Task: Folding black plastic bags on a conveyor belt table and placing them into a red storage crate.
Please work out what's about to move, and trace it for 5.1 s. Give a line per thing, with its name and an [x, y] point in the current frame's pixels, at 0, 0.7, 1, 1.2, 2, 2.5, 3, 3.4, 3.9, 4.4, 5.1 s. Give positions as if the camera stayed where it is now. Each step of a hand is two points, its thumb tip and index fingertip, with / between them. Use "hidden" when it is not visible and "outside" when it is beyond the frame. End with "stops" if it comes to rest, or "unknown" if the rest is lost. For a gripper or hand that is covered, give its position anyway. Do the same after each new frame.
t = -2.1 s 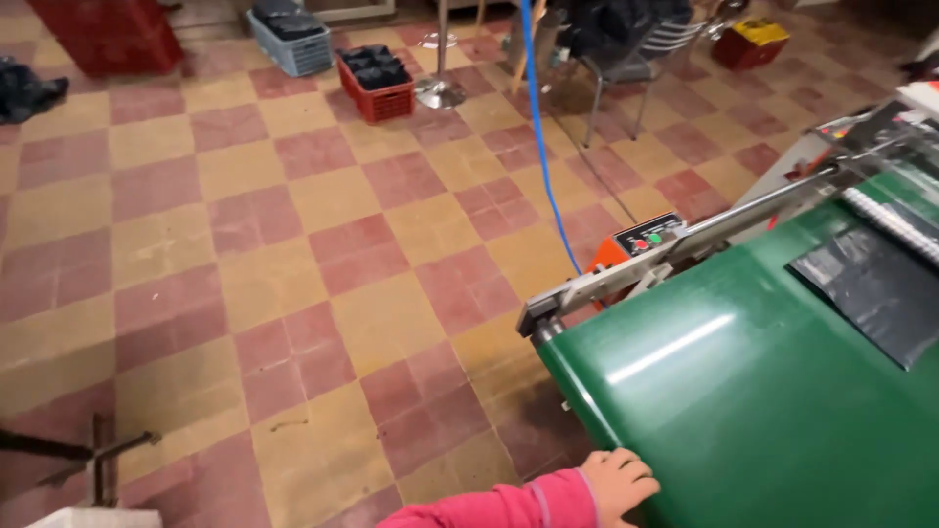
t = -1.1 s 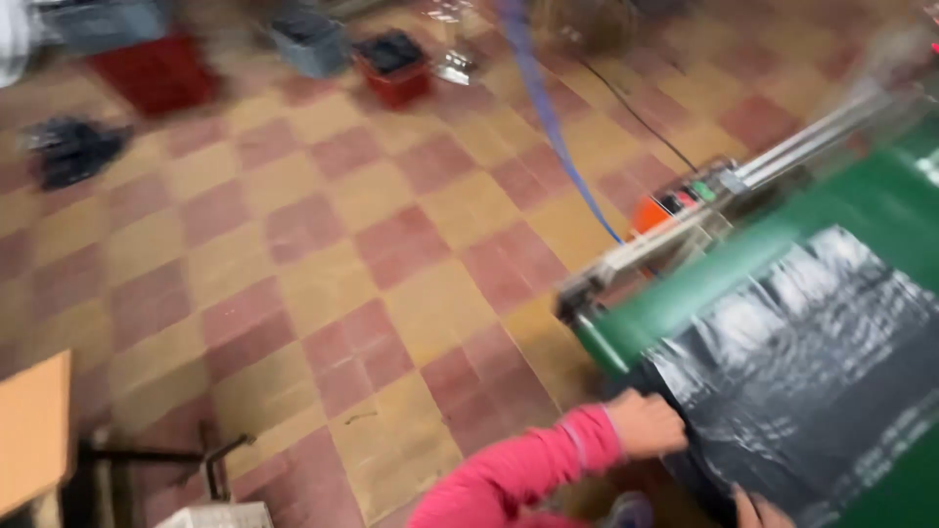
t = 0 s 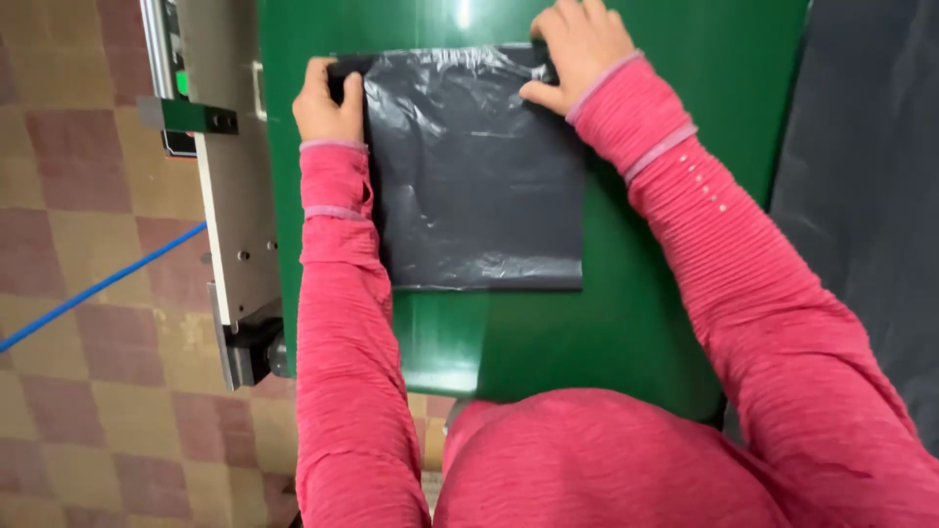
black plastic bag: [472, 169] [419, 292] [405, 318] [447, 317] [524, 311] [502, 278] stops
black plastic bag: [873, 205] [873, 205] [873, 205] [873, 205] [873, 205] [818, 227] [761, 188] [771, 188] [786, 260] [796, 280] [824, 288]
left hand: [357, 73]/[339, 62] [308, 190]/[366, 165] [386, 282]/[372, 262] [423, 330]/[425, 317] [597, 384]/[621, 349] [757, 437]/[768, 425] [745, 99]/[715, 97] [760, 106]/[730, 103] [681, 225]/[709, 207] [736, 351]/[723, 341] [826, 278]/[810, 266]
right hand: [527, 82]/[539, 38] [531, 281]/[521, 279] [500, 302]/[485, 273] [449, 328]/[432, 304] [650, 440]/[697, 396] [917, 458]/[922, 445] outside [929, 106]/outside [904, 349]/[912, 347] [771, 374]/[789, 341] [837, 343]/[835, 321]

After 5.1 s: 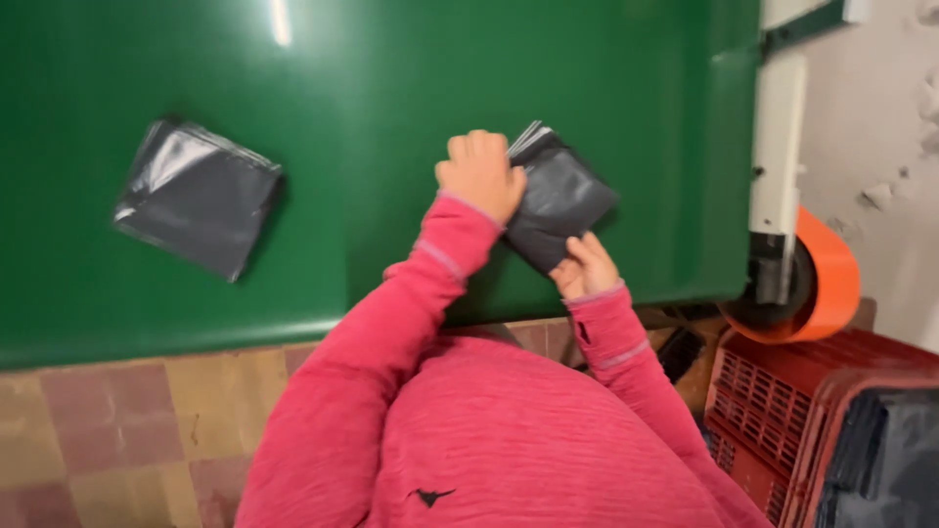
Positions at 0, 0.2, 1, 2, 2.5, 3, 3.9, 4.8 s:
black plastic bag: [198, 199] [198, 199] [259, 196] [644, 463] [656, 450] [682, 471] hidden hidden
black plastic bag: [555, 195] [571, 215] [274, 178] [652, 467] [661, 451] [684, 468] hidden hidden
black plastic bag: hidden hidden hidden hidden hidden hidden outside [58, 152]
left hand: [517, 167]/[500, 156] [511, 187]/[512, 184] [229, 170]/[182, 145] [607, 492]/[629, 488] [642, 465]/[682, 454] [590, 459]/[624, 437] [193, 359]/[126, 328] outside
right hand: [574, 242]/[572, 224] [582, 242]/[589, 234] [312, 188]/[328, 143] [649, 486]/[662, 483] [648, 459]/[661, 469] [620, 459]/[634, 464] [282, 350]/[253, 319] [211, 141]/[210, 124]

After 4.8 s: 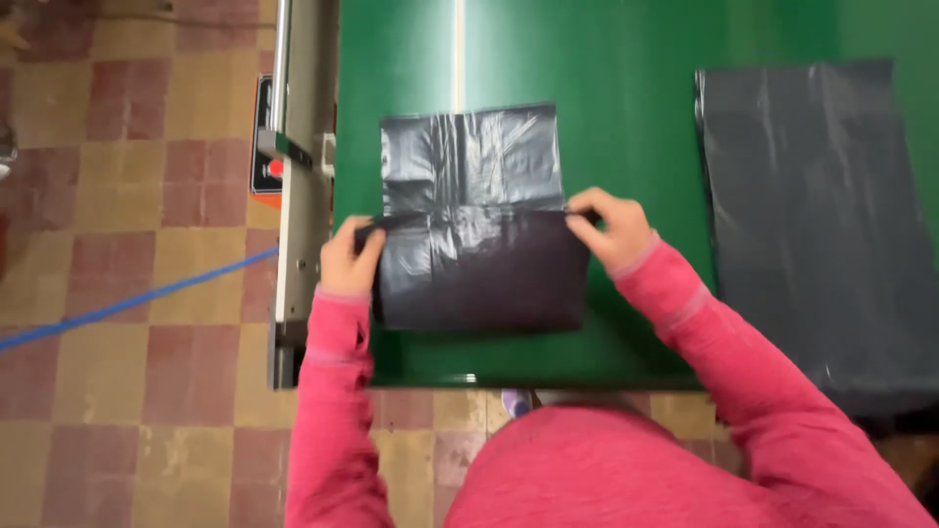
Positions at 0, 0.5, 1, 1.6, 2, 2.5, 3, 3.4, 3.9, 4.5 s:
black plastic bag: [475, 227] [487, 197] [462, 243] [468, 258] [468, 245] [516, 277] stops
black plastic bag: [819, 235] [819, 235] [819, 235] [819, 235] [819, 235] [819, 235] [819, 235] outside outside [918, 112]
left hand: [382, 235]/[373, 224] [420, 149]/[393, 126] [349, 220]/[389, 210] [463, 255]/[446, 209] [403, 310]/[403, 278] [461, 249]/[462, 261] [594, 329]/[594, 304] [776, 402]/[801, 390] [774, 147]/[763, 142] [722, 102]/[693, 98]
right hand: [570, 223]/[571, 211] [530, 131]/[535, 109] [538, 268]/[530, 260] [459, 258]/[488, 205] [456, 304]/[457, 252] [538, 309]/[532, 299] [687, 423]/[673, 426] [873, 426]/[871, 423] outside [807, 107]/[819, 84]

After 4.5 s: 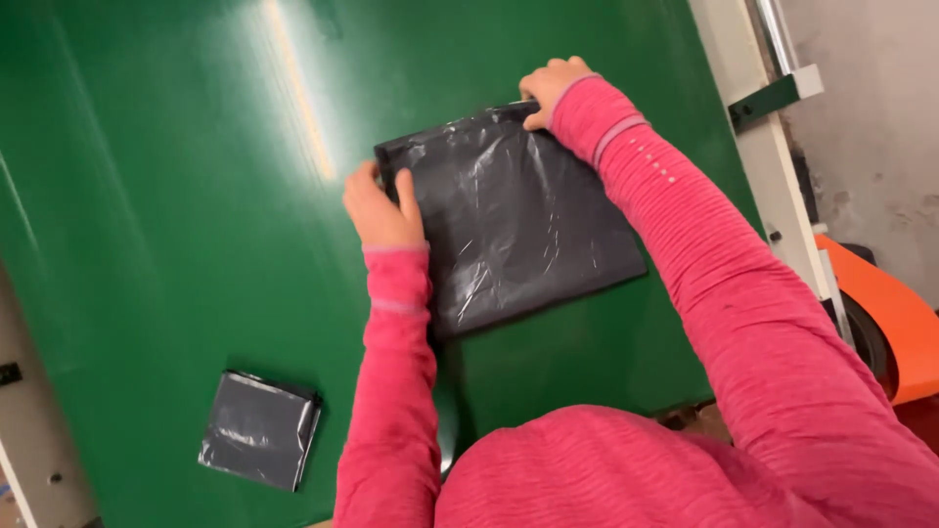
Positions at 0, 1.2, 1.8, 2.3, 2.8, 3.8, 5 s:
black plastic bag: [260, 431] [260, 431] [260, 431] [260, 431] [260, 431] [284, 441] outside
black plastic bag: [514, 217] [512, 270] [562, 267] [598, 244] [548, 323] [318, 393] outside
left hand: [405, 177]/[386, 169] [482, 344]/[444, 288] [499, 258]/[509, 287] [551, 239]/[531, 234] [472, 372]/[453, 357] [277, 412]/[251, 399] outside
right hand: [524, 127]/[528, 98] [555, 256]/[579, 200] [588, 306]/[583, 302] [620, 260]/[615, 254] [566, 342]/[562, 318] [313, 430]/[305, 377] outside

